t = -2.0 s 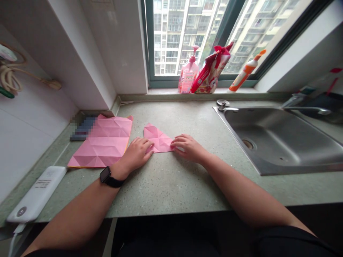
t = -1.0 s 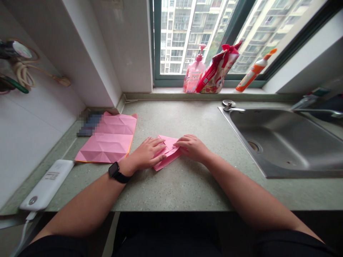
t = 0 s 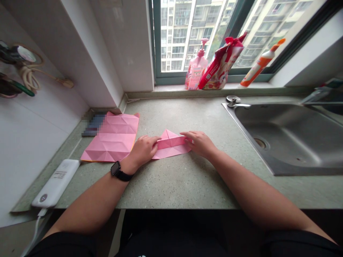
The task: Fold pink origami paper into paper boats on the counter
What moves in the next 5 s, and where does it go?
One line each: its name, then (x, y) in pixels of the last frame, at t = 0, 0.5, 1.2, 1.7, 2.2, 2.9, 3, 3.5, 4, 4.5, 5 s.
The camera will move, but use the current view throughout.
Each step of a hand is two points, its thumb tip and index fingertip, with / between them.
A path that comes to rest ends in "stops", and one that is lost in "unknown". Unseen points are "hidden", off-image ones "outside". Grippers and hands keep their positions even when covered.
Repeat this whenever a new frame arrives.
small folded pink origami paper: (171, 145) (168, 144) (167, 141) (167, 140) (169, 141) (169, 139) (169, 140) (167, 140) (168, 140) (170, 138) (180, 135)
left hand: (156, 145)/(161, 140) (154, 143)/(161, 142) (166, 155)/(168, 146) (167, 155)/(169, 147) (166, 154)/(168, 147) (167, 153)/(169, 147) (167, 152)/(169, 146) (154, 146)/(154, 148) (147, 144)/(155, 143) (158, 144)/(161, 146) (152, 141)/(151, 129)
right hand: (186, 140)/(179, 136) (183, 140)/(177, 138) (175, 149)/(170, 147) (175, 148)/(170, 146) (183, 145)/(179, 146) (177, 150)/(172, 145) (176, 152)/(171, 147) (176, 155)/(171, 147) (178, 153)/(172, 146) (177, 152)/(171, 142) (186, 137)/(182, 138)

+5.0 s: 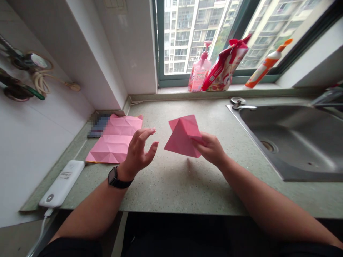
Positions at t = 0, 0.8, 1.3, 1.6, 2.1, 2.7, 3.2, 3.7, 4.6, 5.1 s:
small folded pink origami paper: (184, 137) (184, 146) (173, 144) (173, 141) stops
left hand: (156, 143)/(156, 131) (174, 161)/(180, 156) (172, 163)/(170, 149) (165, 151)/(163, 150) (159, 144)/(160, 145) (155, 142)/(161, 134) (171, 157)/(173, 150) stops
right hand: (190, 140)/(186, 140) (191, 152)/(183, 153) (189, 150)/(177, 144) (188, 148)/(181, 142) (190, 145)/(182, 137) (191, 142)/(183, 135) (189, 141)/(181, 139) (178, 149)/(173, 148) (186, 150)/(180, 150) (197, 148)/(195, 150)

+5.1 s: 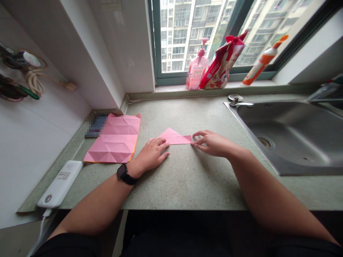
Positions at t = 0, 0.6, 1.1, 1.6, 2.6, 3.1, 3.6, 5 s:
small folded pink origami paper: (171, 137) (171, 137) (171, 137) (171, 137) (166, 134) (167, 135) (165, 137) (162, 139)
left hand: (168, 154)/(171, 146) (170, 154)/(173, 146) (160, 147)/(161, 147) (156, 139)/(158, 139) (162, 152)/(165, 148) (168, 160)/(177, 142) (169, 157)/(173, 149) (172, 162)/(175, 151)
right hand: (195, 145)/(193, 148) (177, 149)/(172, 148) (177, 149)/(172, 148) (178, 150)/(172, 148) (187, 139)/(182, 137) (174, 156)/(172, 148) (178, 149)/(178, 148) (181, 151)/(178, 153)

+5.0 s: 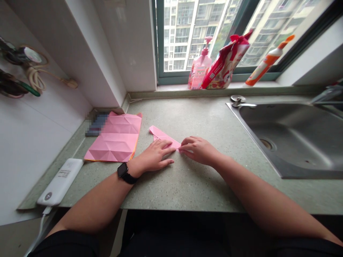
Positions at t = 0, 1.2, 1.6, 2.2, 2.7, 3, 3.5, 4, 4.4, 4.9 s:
small folded pink origami paper: (163, 138) (165, 139) (164, 138) (172, 142) (174, 139) (174, 136) stops
left hand: (173, 162)/(176, 151) (173, 161)/(176, 152) (172, 159)/(175, 152) (162, 147)/(163, 142) (162, 151)/(167, 142) (163, 148)/(168, 143) (164, 145)/(167, 141) (166, 148)/(168, 149) (164, 149)/(169, 149) (164, 151)/(168, 152)
right hand: (182, 151)/(179, 153) (185, 149)/(181, 150) (181, 156)/(175, 153) (187, 146)/(184, 146) (179, 155)/(171, 151) (181, 149)/(175, 146) (178, 154)/(172, 150) stops

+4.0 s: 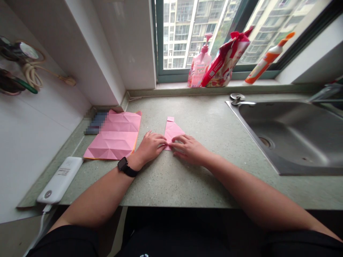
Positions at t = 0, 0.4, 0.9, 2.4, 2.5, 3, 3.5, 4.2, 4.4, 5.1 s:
left hand: (166, 146)/(168, 147) (164, 147)/(169, 148) (163, 149)/(167, 150) (165, 147)/(168, 147) (165, 147)/(168, 146) (164, 142)/(168, 140) (160, 135)/(162, 136) (151, 127)/(147, 121) (157, 134)/(155, 122) (171, 159)/(171, 151)
right hand: (174, 153)/(168, 147) (175, 151)/(169, 147) (175, 151)/(169, 147) (185, 141)/(178, 135) (185, 141)/(178, 135) (185, 134)/(181, 136) (179, 146)/(178, 128) (184, 140)/(180, 128) (181, 144)/(176, 139) (180, 145)/(175, 145)

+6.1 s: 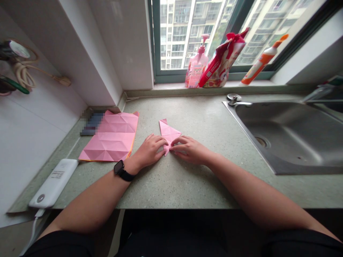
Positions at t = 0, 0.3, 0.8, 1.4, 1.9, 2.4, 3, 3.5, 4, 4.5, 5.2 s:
small folded pink origami paper: (169, 136) (168, 135) (169, 135) (168, 135) (168, 135) (170, 136) (165, 144) (161, 140) stops
left hand: (165, 151)/(169, 148) (166, 152)/(170, 155) (166, 156)/(168, 157) (165, 158)/(166, 159) (165, 157)/(164, 160) (159, 147)/(161, 143) (161, 148)/(160, 140) (165, 151)/(172, 149) (166, 155)/(176, 150) (168, 155)/(176, 151) (168, 156)/(174, 153)
right hand: (175, 154)/(169, 154) (175, 151)/(169, 152) (174, 149)/(170, 152) (172, 154)/(168, 154) (176, 147)/(172, 146) (174, 157)/(167, 151) (191, 147)/(177, 143) (179, 146)/(178, 148) (178, 145)/(178, 146) (178, 145)/(175, 147) (181, 151)/(175, 152)

